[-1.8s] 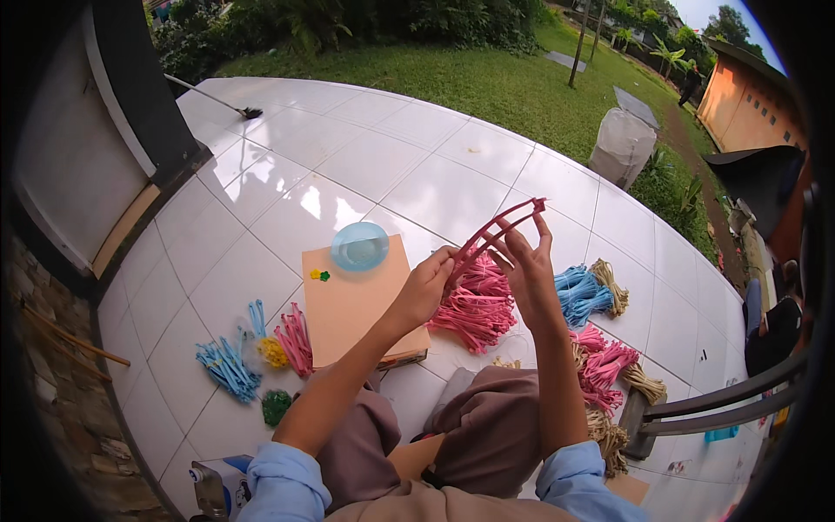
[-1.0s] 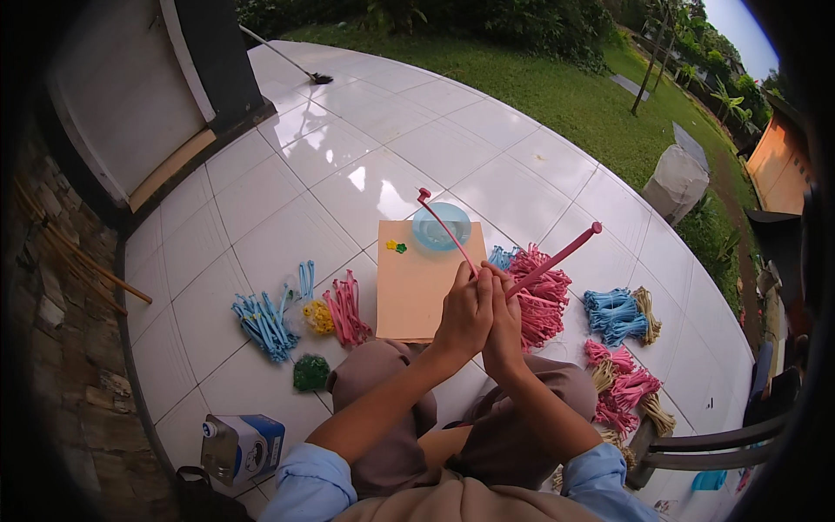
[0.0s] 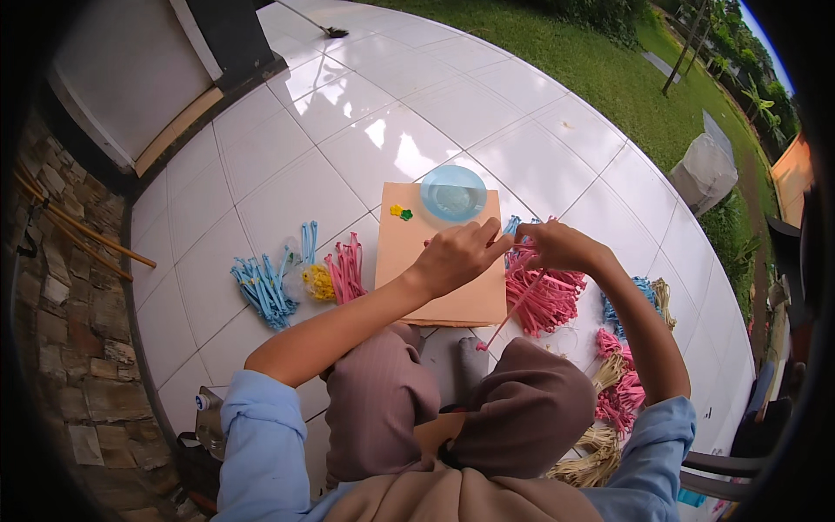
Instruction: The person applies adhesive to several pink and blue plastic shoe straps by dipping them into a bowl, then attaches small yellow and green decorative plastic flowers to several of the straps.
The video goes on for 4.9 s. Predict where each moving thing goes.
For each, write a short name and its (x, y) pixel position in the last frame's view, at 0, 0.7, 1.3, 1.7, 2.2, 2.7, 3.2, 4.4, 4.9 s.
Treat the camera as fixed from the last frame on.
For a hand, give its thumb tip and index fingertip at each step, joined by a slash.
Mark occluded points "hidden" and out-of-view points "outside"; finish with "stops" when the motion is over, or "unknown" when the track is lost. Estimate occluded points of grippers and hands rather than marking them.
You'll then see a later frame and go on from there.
pink shoe strap pair: (532, 254) (507, 247) (506, 249) (505, 250) (504, 250) (504, 247) (496, 248) (502, 250) (503, 251)
left hand: (488, 246)/(503, 235) (455, 257)/(472, 246) (452, 264)/(468, 247) (449, 264)/(466, 249) (453, 263)/(467, 246) (453, 260)/(468, 246) stops
right hand: (531, 265)/(522, 245) (513, 257)/(508, 235) (509, 259)/(514, 238) (508, 265)/(516, 245) (515, 269)/(487, 248) (510, 261)/(495, 232) (481, 219)/(459, 211) (505, 268)/(489, 246) (510, 266)/(500, 246)

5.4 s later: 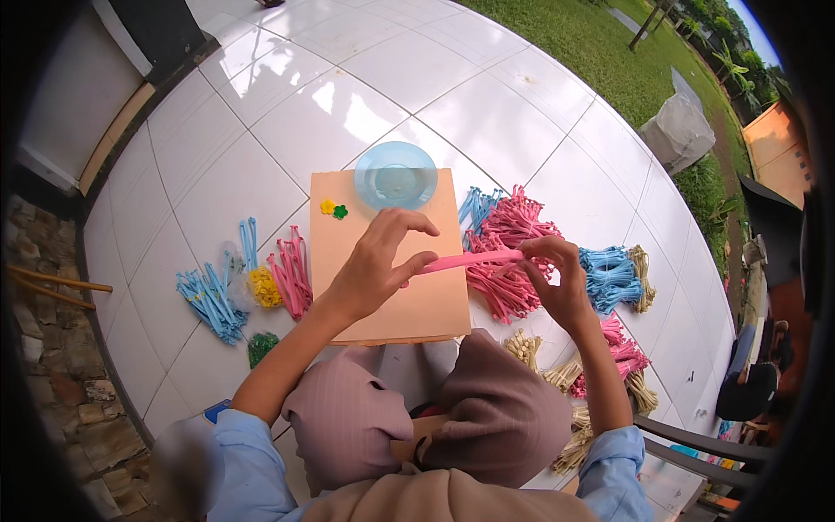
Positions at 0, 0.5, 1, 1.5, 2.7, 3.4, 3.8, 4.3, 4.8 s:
pink shoe strap pair: (515, 256) (553, 226) (546, 323) (489, 340) (521, 330) (465, 255) (463, 245) stops
left hand: (426, 261)/(424, 241) (534, 321)/(550, 327) (537, 342)/(515, 316) (494, 300)/(521, 330) (483, 298)/(512, 305) (383, 268)/(406, 258) (377, 267)/(405, 255) stops
right hand: (520, 263)/(535, 238) (575, 183)/(574, 131) (648, 327)/(656, 263) (606, 289)/(621, 237) (567, 292)/(547, 264) (481, 243)/(476, 197) (471, 234)/(470, 191) (469, 236)/(485, 188) (474, 235)/(495, 179)

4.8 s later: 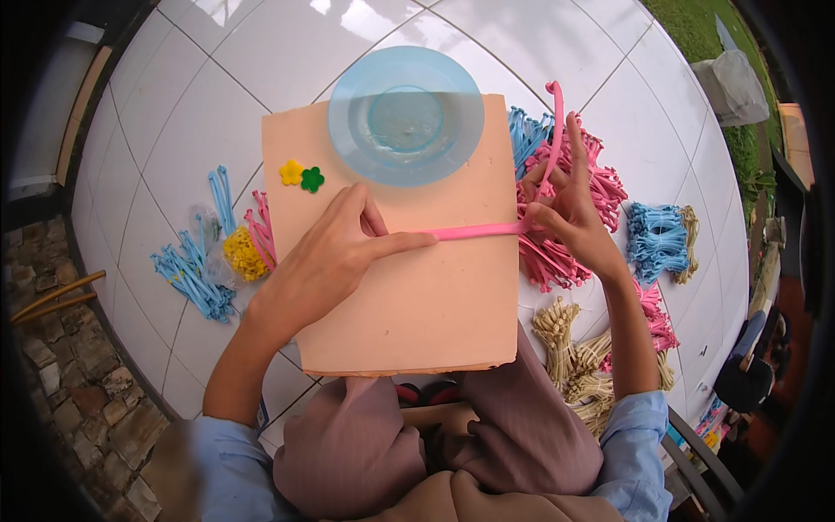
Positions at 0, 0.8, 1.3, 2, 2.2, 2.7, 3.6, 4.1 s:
pink shoe strap pair: (522, 228) (520, 225) (515, 224) (497, 229) (502, 227) (489, 230) (516, 226) (601, 325)
left hand: (380, 253)/(425, 240) (400, 254)/(424, 240) (391, 257)/(437, 239) (404, 255)/(449, 235) (406, 254)/(452, 233) (400, 259)/(446, 238) (397, 258)/(442, 237) (428, 301)/(439, 280)
right hand: (531, 209)/(567, 121) (525, 207)/(559, 122) (526, 199)/(571, 113) (450, 184)/(406, 137) (442, 183)/(406, 138) (520, 246)/(493, 217) (533, 210)/(547, 176) (608, 305)/(648, 258)

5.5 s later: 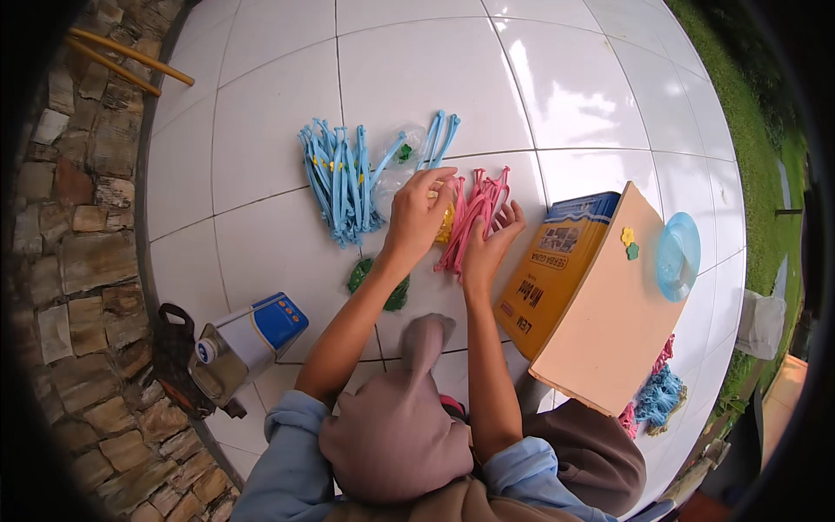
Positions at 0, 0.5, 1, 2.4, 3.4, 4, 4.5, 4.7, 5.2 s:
blue shoe strap pair: (436, 146) (434, 156) (448, 132) (632, 450) (660, 474) (632, 458) (698, 392) (732, 393) (662, 480)
left hand: (453, 183)/(446, 164) (428, 172)/(419, 154) (434, 121)/(441, 115) (666, 420)/(666, 407) (650, 458)/(637, 460) (647, 462)/(650, 458) (758, 321)/(765, 322) (663, 373)/(689, 288) (661, 463)/(662, 442)
right hand: (479, 214)/(514, 200) (435, 172)/(460, 153) (467, 129)/(519, 98) (708, 461)/(747, 415) (721, 457)/(752, 449) (724, 433)/(749, 428) (613, 457)/(688, 388) (677, 486)/(731, 432) unknown

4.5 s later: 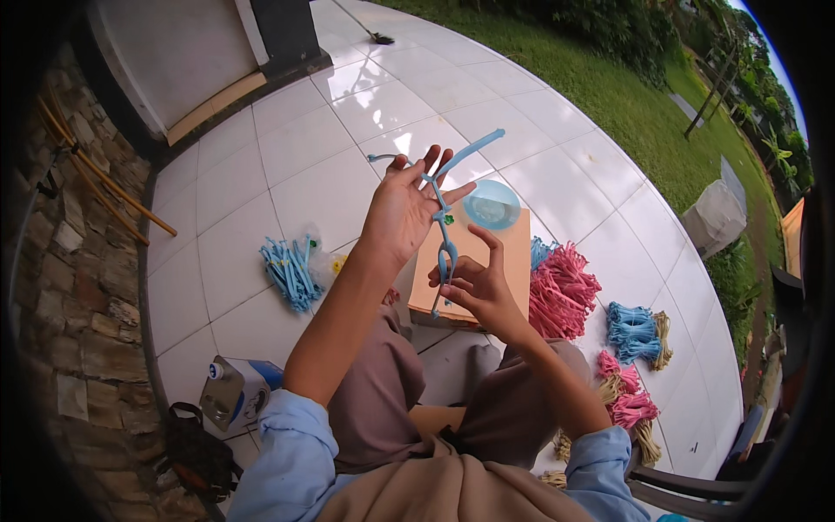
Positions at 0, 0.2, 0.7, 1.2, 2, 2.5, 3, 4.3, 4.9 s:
blue shoe strap pair: (440, 213) (458, 195) (492, 276) (460, 278) (384, 243) (393, 242) (417, 247) (454, 264) (458, 268)
yellow plastic flower: (436, 214) (436, 214) (436, 214) (436, 214) (436, 214) (443, 218) (455, 251) (474, 230) (476, 234)
left hand: (411, 162)/(409, 158) (396, 214)/(389, 185) (501, 278)/(491, 269) (451, 251)/(455, 257) (393, 227)/(377, 239) (403, 229)/(389, 242) (447, 250)/(417, 254) (465, 252)/(456, 258) (461, 262)/(453, 257)
right hand: (443, 287)/(468, 228) (500, 265)/(523, 215) (559, 263)/(594, 202) (589, 243)/(619, 206) (455, 231)/(445, 208) (446, 224)/(439, 195) (458, 268)/(462, 218) (486, 235)/(525, 220) (485, 231)/(524, 213)

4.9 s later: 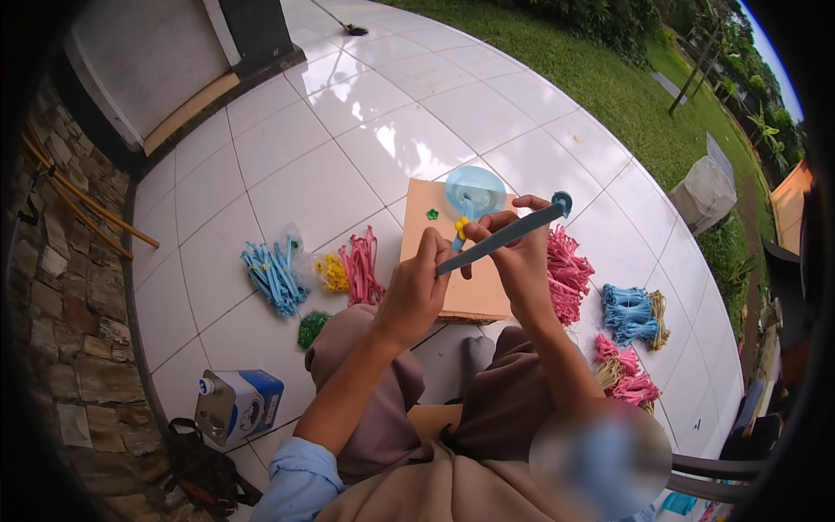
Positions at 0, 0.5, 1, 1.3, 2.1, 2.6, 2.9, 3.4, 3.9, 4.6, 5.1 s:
blue shoe strap pair: (445, 265) (448, 263) (420, 236) (405, 186) (420, 255) (411, 266) (406, 256) (376, 275) (390, 273) (422, 269) (447, 262)
yellow plastic flower: (462, 227) (467, 234) (439, 188) (351, 173) (391, 282) (416, 344) (403, 334) (382, 338) (391, 331) hidden hidden
green plastic flower: (432, 214) (432, 214) (432, 214) (432, 214) (432, 214) (432, 214) (432, 214) (432, 214) (430, 217) (458, 255) (467, 245)
left hand: (448, 258)/(439, 254) (457, 253)/(449, 257) (433, 210)/(421, 220) (342, 171)/(279, 133) (420, 249)/(418, 250) (407, 245)/(418, 250) (395, 235)/(411, 236) (369, 246)/(378, 251) (384, 247)/(395, 252) (449, 253)/(450, 255) (446, 257)/(457, 274)
right hand: (472, 224)/(513, 202) (472, 225)/(510, 197) (468, 237)/(466, 212) (426, 229)/(464, 167) (555, 253)/(562, 197) (545, 246)/(592, 208) (524, 257)/(556, 214) (453, 236)/(447, 214) (438, 217)/(424, 203) (468, 248)/(487, 208) (478, 241)/(503, 207)

